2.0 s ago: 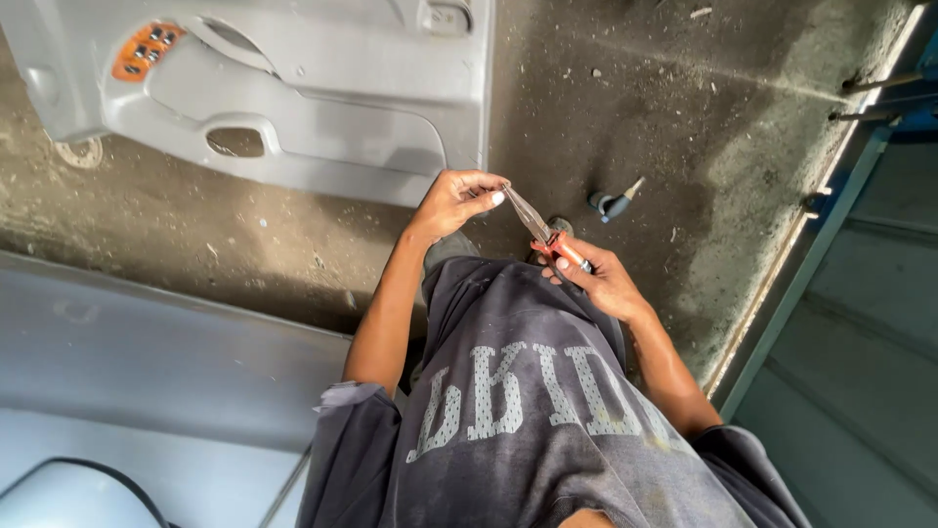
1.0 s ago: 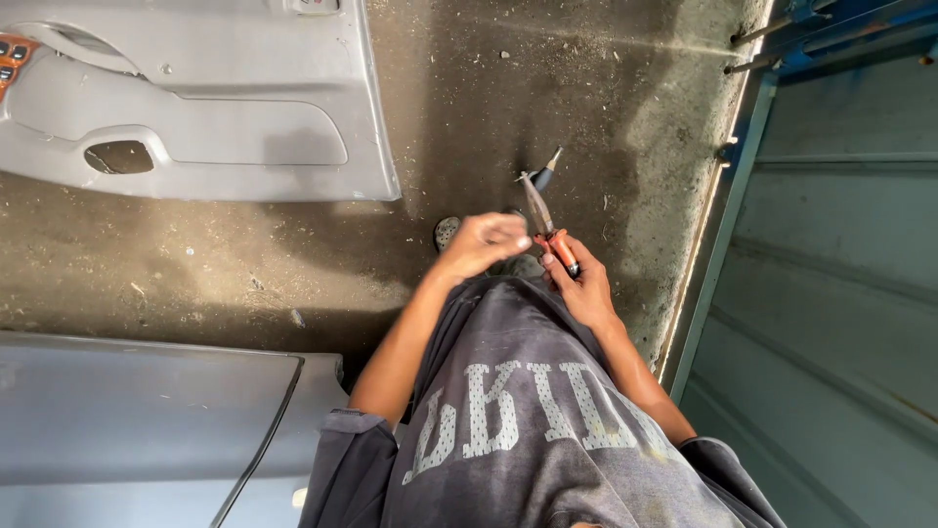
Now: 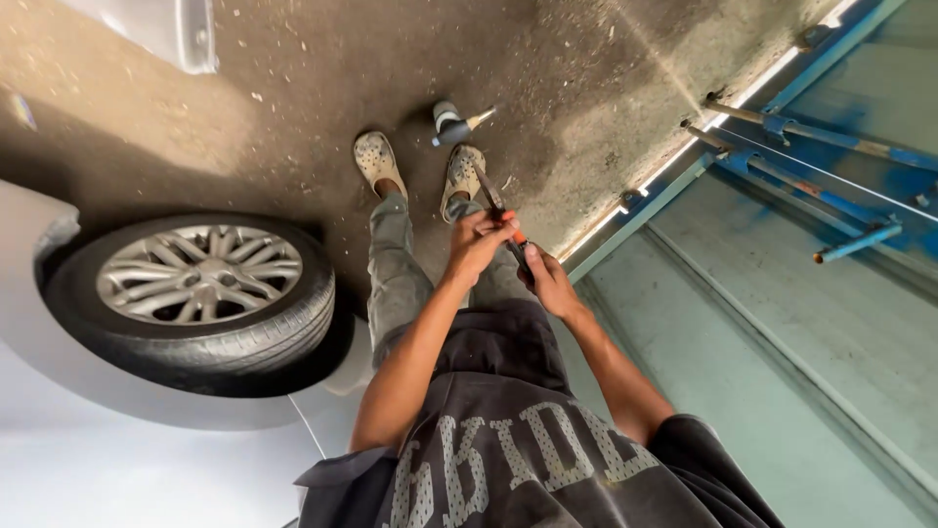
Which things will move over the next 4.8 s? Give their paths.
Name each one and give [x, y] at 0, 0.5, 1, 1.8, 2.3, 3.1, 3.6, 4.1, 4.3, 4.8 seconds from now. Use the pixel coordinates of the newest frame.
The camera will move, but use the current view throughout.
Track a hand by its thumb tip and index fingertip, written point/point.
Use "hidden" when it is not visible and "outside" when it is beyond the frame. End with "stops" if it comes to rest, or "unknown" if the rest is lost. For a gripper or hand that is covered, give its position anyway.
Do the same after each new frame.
orange-handled needle-nose pliers: [503, 217] [555, 131] [558, 123] [541, 109] [542, 115] [538, 114] [536, 112] [541, 100] [539, 94] [537, 85]
left hand: [514, 223]/[513, 216] [470, 202]/[465, 196] [457, 210]/[456, 208] [462, 212]/[460, 210] [463, 213]/[460, 213] [464, 215]/[461, 214] [466, 214]/[463, 212] [484, 209]/[534, 211] [477, 257]/[550, 275] [470, 195]/[499, 192]
right hand: [533, 246]/[518, 263] [568, 139]/[555, 165] [568, 122]/[564, 158] [552, 111]/[555, 149] [550, 114]/[544, 141] [544, 115]/[539, 131] [542, 113]/[545, 148] [546, 103]/[558, 143] [555, 99]/[562, 117] [547, 93]/[557, 132]

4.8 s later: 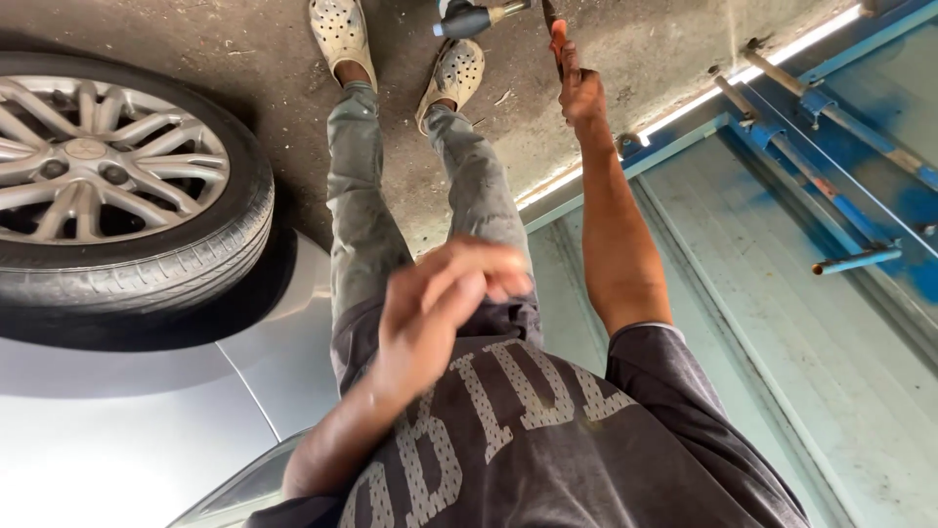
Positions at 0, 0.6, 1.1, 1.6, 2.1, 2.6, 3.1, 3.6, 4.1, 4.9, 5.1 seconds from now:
orange-handled needle-nose pliers: [557, 29] [562, 46] [558, 45] [553, 43] [549, 43] [549, 46] [550, 44] [548, 46] [547, 52] [541, 51] [539, 55]
left hand: [472, 276]/[514, 264] [400, 200]/[401, 195] [409, 201]/[409, 196] [409, 202]/[410, 198] [411, 201]/[412, 197] [412, 200]/[413, 198] [412, 199]/[412, 195] [412, 200]/[413, 196] stops
right hand: [568, 45]/[567, 99] [570, 56]/[566, 107] [565, 54]/[554, 103] [562, 56]/[557, 107] [557, 54]/[554, 109] [557, 58]/[552, 111] [558, 53]/[549, 107] [556, 55]/[554, 110] [552, 60]/[543, 104] [547, 56]/[535, 62] [543, 62]/[534, 89]

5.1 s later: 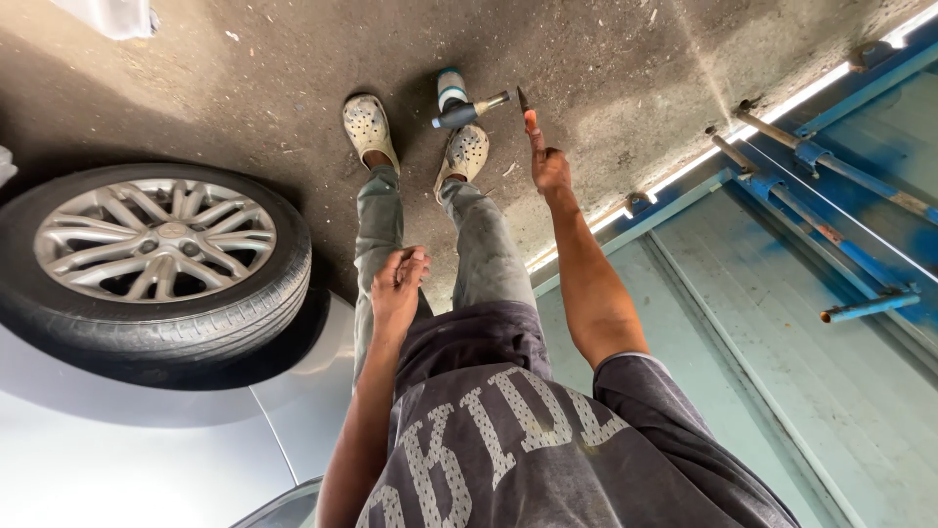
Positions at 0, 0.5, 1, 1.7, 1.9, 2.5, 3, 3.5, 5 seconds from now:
orange-handled needle-nose pliers: [529, 119] [530, 115] [559, 132] [562, 138] [539, 155] [368, 78] outside outside outside
small metal staple: hidden hidden hidden [604, 8] outside outside outside outside outside
left hand: [419, 255]/[422, 251] [417, 254]/[419, 250] [418, 246]/[415, 237] [533, 226]/[507, 166] [529, 260]/[509, 194] [310, 208]/[331, 119] outside outside outside
right hand: [533, 125]/[528, 146] [533, 120]/[532, 164] [564, 134]/[549, 158] [579, 223]/[517, 212] [533, 241]/[479, 203] [305, 86]/[298, 82] outside/[248, 0] outside outside

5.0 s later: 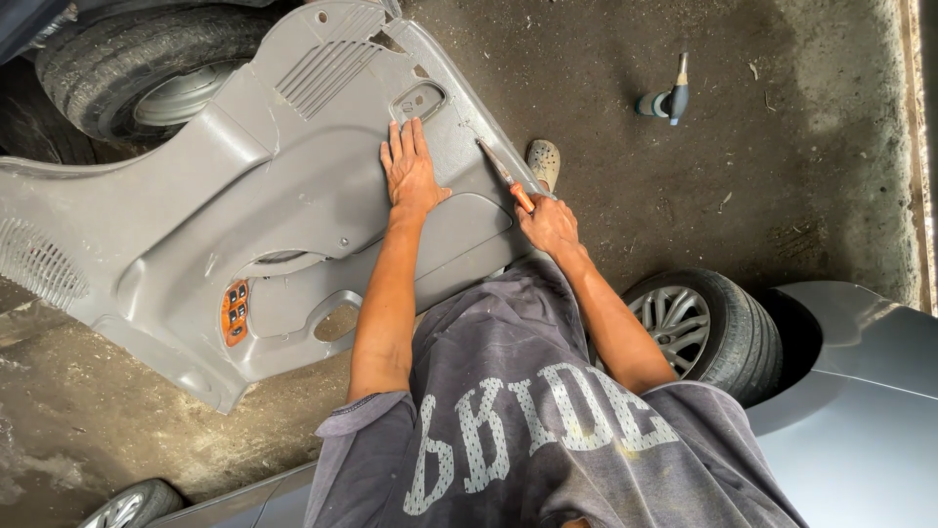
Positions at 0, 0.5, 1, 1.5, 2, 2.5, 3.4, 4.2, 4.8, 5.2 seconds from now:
right hand: [519, 208]/[527, 207] [518, 211]/[526, 210] [515, 211]/[528, 208] [521, 211]/[526, 199] [515, 194]/[522, 186] [511, 194]/[517, 186] [511, 187]/[515, 175] [510, 194]/[517, 190] [509, 193]/[519, 192] [511, 195]/[516, 184]

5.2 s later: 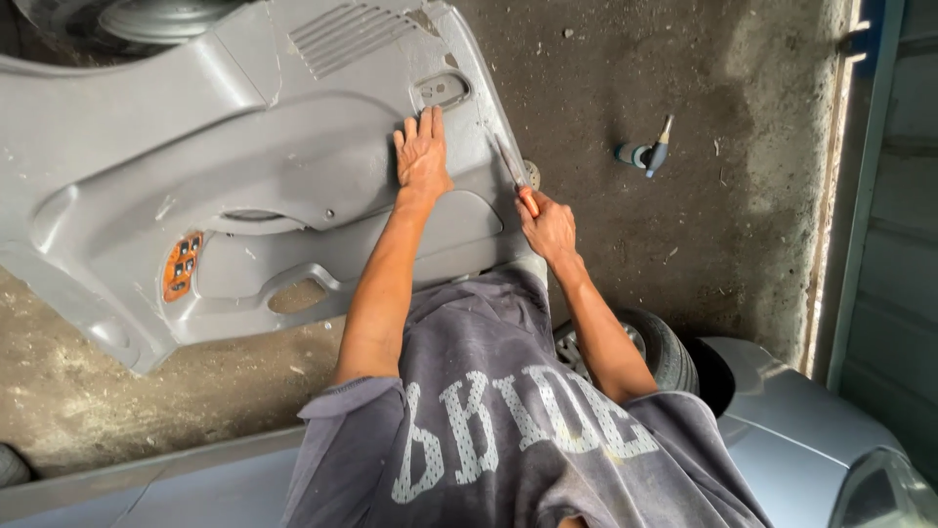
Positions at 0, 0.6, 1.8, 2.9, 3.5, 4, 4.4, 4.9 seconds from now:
orange-handled needle-nose pliers: [523, 186] [511, 211] [403, 269] [404, 343] [551, 344] [745, 277] [823, 222] [723, 185]
small metal staple: hidden hidden hidden [343, 292] [496, 285] [720, 206] [802, 147] [664, 148]
left hand: [441, 179]/[432, 101] [444, 204]/[422, 166] [295, 286]/[285, 283] [338, 303]/[337, 269] [490, 296]/[487, 260] [750, 304]/[743, 275] [842, 253]/[815, 244] [743, 187]/[729, 184]
right hand: [518, 199]/[523, 190] [509, 227]/[507, 213] [396, 286]/[403, 269] [399, 373]/[403, 351] [545, 363]/[547, 355] [741, 300]/[744, 281] [800, 247]/[842, 243] [730, 212]/[734, 183]

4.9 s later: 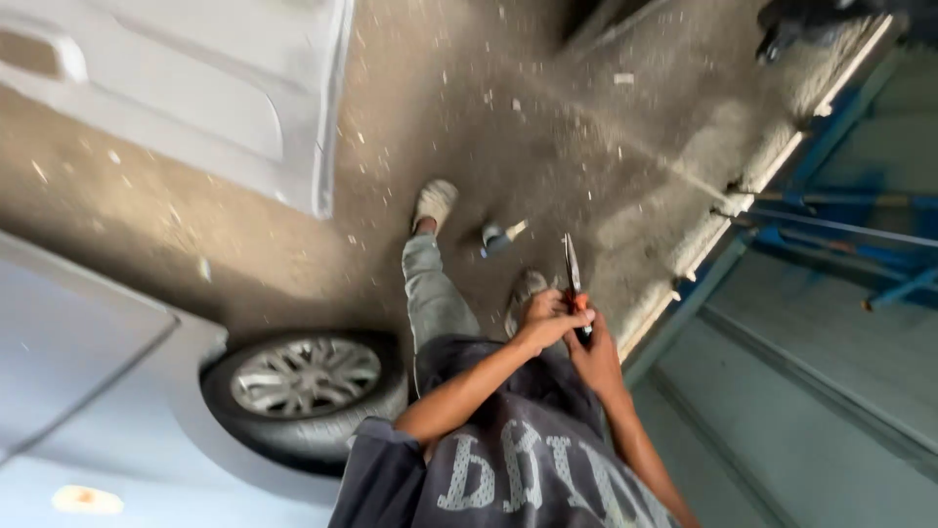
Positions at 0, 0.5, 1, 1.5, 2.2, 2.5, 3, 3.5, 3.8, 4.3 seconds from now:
orange-handled needle-nose pliers: [577, 298] [509, 198] [505, 181] [498, 183] [491, 180] [484, 175] [483, 176] [483, 178] [492, 183] [499, 183]
left hand: [589, 309]/[579, 301] [478, 245]/[474, 245] [466, 259]/[463, 262] [475, 249]/[474, 254] [439, 224]/[443, 230] [427, 215]/[429, 218] [429, 221]/[431, 221] [429, 221]/[430, 221] [448, 245]/[448, 250] [477, 260]/[474, 263]
right hand: [568, 320]/[584, 302] [514, 198]/[514, 212] [505, 180]/[510, 193] [497, 180]/[508, 198] [489, 177]/[497, 189] [483, 172]/[491, 186] [481, 173]/[493, 188] [481, 173]/[494, 191] [491, 179]/[502, 194] [498, 179]/[509, 195]

